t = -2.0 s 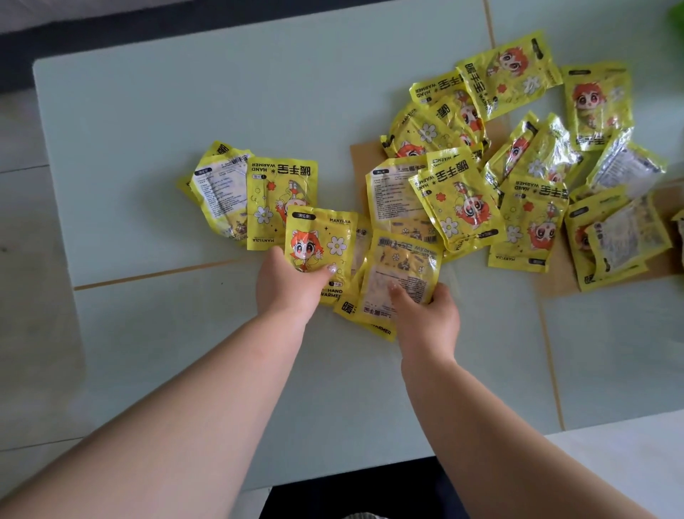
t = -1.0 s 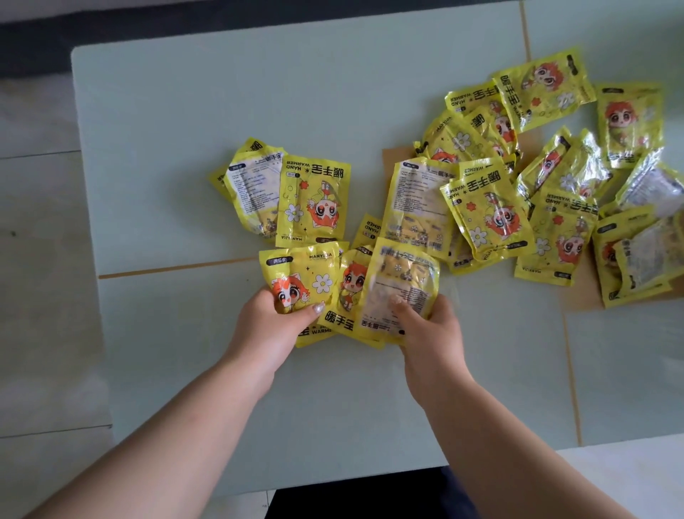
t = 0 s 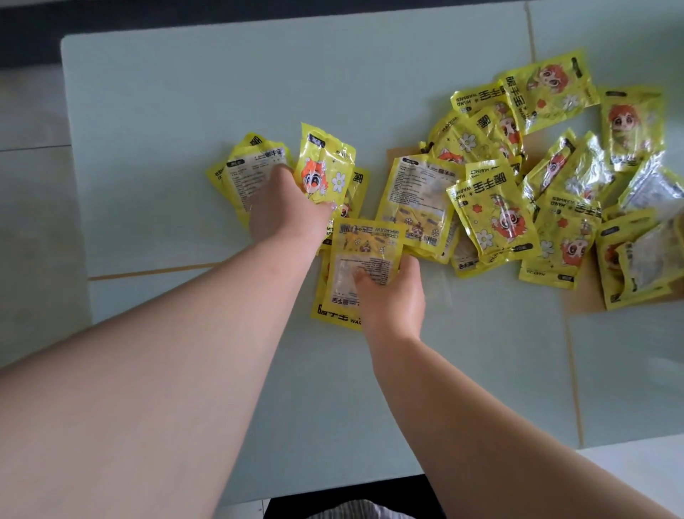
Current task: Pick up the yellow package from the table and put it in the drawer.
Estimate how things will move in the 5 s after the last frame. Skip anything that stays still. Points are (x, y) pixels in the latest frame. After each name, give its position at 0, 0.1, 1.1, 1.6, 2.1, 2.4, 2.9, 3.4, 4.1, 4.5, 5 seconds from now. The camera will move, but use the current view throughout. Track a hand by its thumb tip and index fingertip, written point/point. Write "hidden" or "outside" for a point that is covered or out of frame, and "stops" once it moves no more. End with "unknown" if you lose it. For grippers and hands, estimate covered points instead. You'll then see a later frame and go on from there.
bunch of yellow packets, cartoon side up: (325, 173) (333, 176) (320, 233) (506, 388) outside outside outside outside outside outside outside
bunch of yellow packets, label side up: (361, 272) (363, 273) (462, 317) (631, 500) outside outside outside outside outside outside outside
left hand: (332, 196)/(299, 182) (337, 199)/(305, 183) (333, 245)/(319, 219) (497, 393)/(490, 355) outside outside outside outside outside outside outside
right hand: (359, 262)/(381, 262) (361, 265)/(384, 262) (460, 316)/(463, 303) (619, 494)/(591, 439) outside outside outside outside outside outside outside

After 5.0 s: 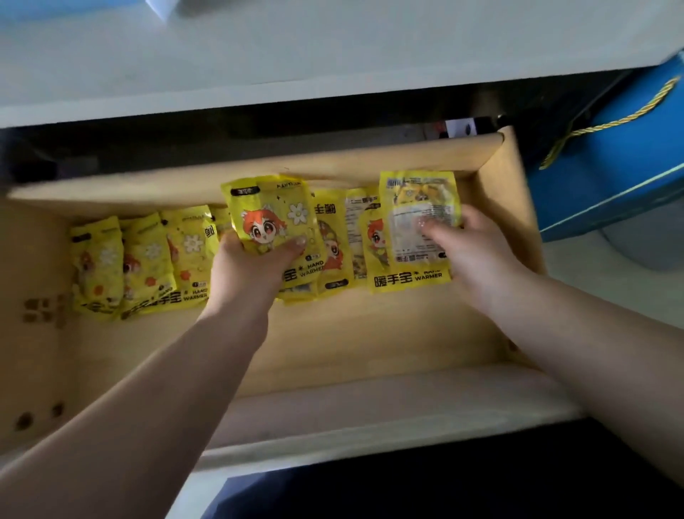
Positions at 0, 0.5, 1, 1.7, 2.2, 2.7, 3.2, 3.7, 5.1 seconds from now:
bunch of yellow packets, cartoon side up: (282, 235) (276, 240) (254, 239) (232, 257) (232, 257) (232, 257) (236, 253) (228, 251) hidden
bunch of yellow packets, label side up: (417, 227) (409, 230) (407, 232) (420, 227) (436, 220) (427, 229) (418, 230) (418, 230) hidden
left hand: (304, 236)/(276, 227) (289, 243)/(237, 235) (286, 313)/(303, 256) (369, 295)/(394, 245) (402, 278)/(393, 241) (352, 306)/(362, 226) (234, 313)/(222, 236) (248, 302)/(251, 240) unknown
right hand: (414, 215)/(424, 203) (409, 219)/(418, 207) (405, 224)/(412, 208) (424, 219)/(435, 202) (407, 234)/(450, 168) (424, 286)/(427, 225) (352, 307)/(305, 237) (309, 277)/(266, 218) unknown

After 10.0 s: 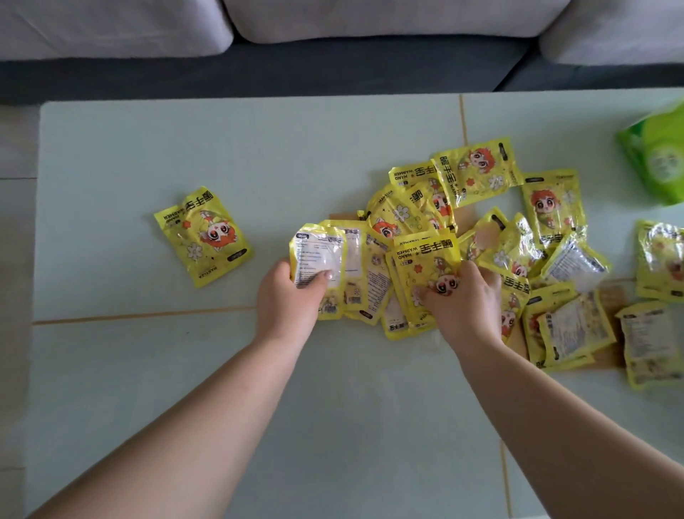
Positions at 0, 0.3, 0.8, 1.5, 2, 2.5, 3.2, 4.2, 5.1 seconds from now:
bunch of yellow packets, crumpled white label on top: (320, 271) (296, 279) (172, 238) (200, 231) (297, 286) (486, 440) outside outside outside
bunch of yellow packets, cartoon side up: (431, 274) (431, 276) (467, 274) (427, 294) (467, 320) outside outside outside outside
left hand: (327, 268)/(312, 263) (305, 276)/(295, 273) (187, 230)/(181, 233) (203, 218)/(191, 226) (299, 286)/(299, 274) (515, 461)/(480, 399) outside outside outside
right hand: (417, 286)/(445, 279) (416, 288)/(454, 278) (445, 269)/(452, 283) (409, 297)/(424, 284) (448, 317)/(454, 301) outside/(589, 516) outside outside outside

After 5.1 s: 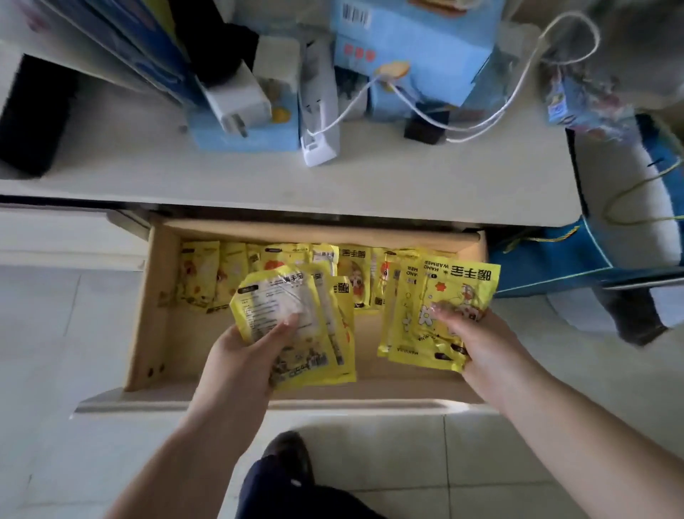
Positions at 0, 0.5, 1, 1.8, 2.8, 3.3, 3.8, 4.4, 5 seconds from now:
bunch of yellow packets, crumpled white label on top: (295, 325) (333, 279) (326, 273) (306, 277) (306, 281) (306, 275) (309, 274) (308, 280) hidden
bunch of yellow packets, cartoon side up: (440, 310) (423, 279) (427, 277) (426, 276) (419, 284) (414, 280) (410, 282) (410, 280) hidden
left hand: (297, 317)/(299, 309) (337, 272)/(333, 268) (327, 271)/(302, 250) (361, 333)/(377, 282) (399, 311)/(417, 281) (304, 327)/(325, 275) (306, 312)/(326, 269) (336, 317)/(319, 269) unknown
right hand: (423, 307)/(432, 291) (411, 277)/(415, 273) (418, 273)/(430, 264) (420, 270)/(458, 245) (421, 311)/(431, 266) (417, 306)/(424, 277) (392, 321)/(398, 260) (384, 316)/(390, 262) unknown

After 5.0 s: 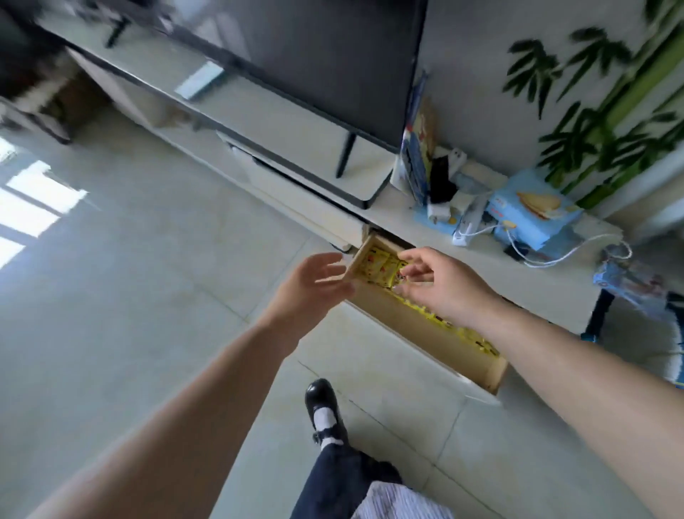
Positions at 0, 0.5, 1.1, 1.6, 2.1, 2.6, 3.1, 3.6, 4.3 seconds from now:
left hand: (356, 285)/(346, 258) outside unknown
right hand: (392, 291)/(396, 258) outside unknown

